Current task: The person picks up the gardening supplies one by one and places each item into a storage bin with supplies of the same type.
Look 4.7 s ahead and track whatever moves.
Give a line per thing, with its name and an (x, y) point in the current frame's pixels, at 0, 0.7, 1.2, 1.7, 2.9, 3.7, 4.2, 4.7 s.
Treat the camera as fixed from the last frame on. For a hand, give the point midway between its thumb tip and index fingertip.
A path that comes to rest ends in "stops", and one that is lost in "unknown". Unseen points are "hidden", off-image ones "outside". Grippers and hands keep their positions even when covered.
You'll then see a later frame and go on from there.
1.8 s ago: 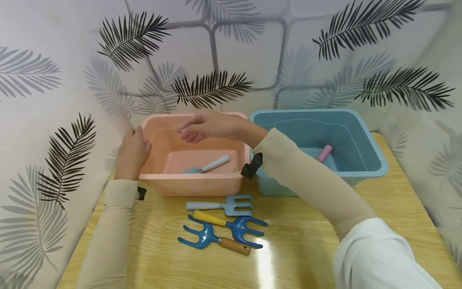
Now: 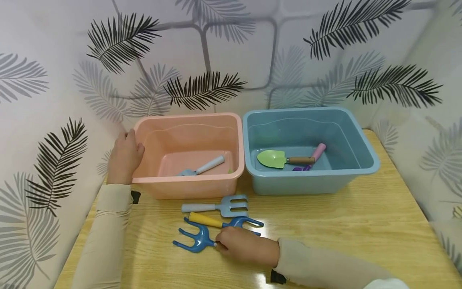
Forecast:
blue hand rake with wooden handle: (212, 242) (210, 244) (208, 246) (209, 246) (205, 242) (209, 220) (217, 185) (217, 143)
right hand: (222, 240) (214, 241) (215, 242) (214, 242) (210, 238) (215, 216) (220, 184) (223, 147)

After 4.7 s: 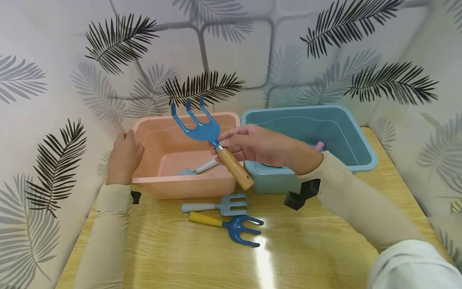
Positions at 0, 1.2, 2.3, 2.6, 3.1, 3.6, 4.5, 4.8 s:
blue hand rake with wooden handle: (215, 142) (206, 115) (184, 134) (185, 141) (192, 156) (193, 173) stops
right hand: (221, 145) (211, 120) (190, 137) (191, 143) (199, 154) (196, 155) (194, 151) (193, 142)

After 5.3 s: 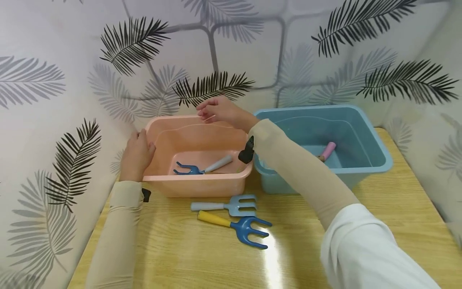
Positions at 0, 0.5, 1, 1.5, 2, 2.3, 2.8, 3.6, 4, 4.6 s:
blue hand rake with yellow handle: (234, 225) (234, 225) (234, 225) (234, 225) (234, 225) (234, 225) (231, 226) (225, 236) (226, 237) (229, 235)
right hand: (204, 113) (252, 99) (263, 136) (251, 189) (234, 217) (229, 221) (227, 220) (219, 225) (222, 229) (224, 226)

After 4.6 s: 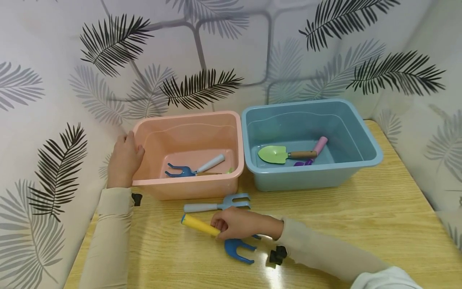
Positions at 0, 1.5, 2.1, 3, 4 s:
blue hand rake with yellow handle: (223, 236) (236, 159) (216, 108) (186, 113) (196, 133)
right hand: (217, 227) (233, 151) (214, 105) (188, 112) (196, 131)

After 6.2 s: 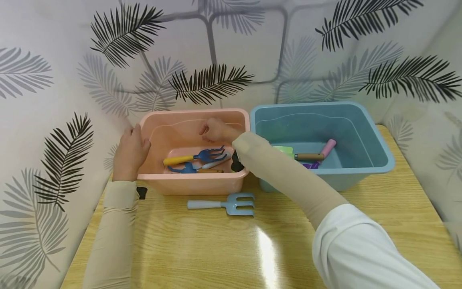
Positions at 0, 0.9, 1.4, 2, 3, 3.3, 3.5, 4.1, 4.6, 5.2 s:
right hand: (206, 137) (199, 130) (186, 129) (200, 184) (221, 207) (224, 206) (225, 205) (220, 201) (220, 203) (222, 207)

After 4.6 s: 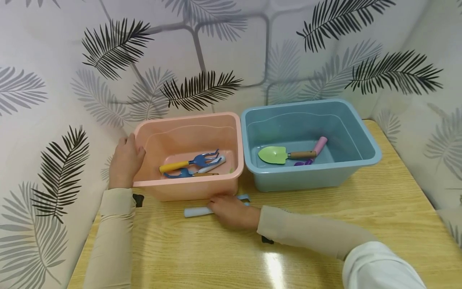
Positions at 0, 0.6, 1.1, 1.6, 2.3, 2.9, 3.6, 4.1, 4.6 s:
light blue hand rake with pale handle: (218, 209) (218, 212) (221, 218) (218, 218) (213, 189) (217, 125) (194, 108) (192, 118) (195, 125)
right hand: (216, 205) (219, 209) (220, 215) (216, 215) (211, 186) (218, 122) (197, 110) (194, 120) (197, 127)

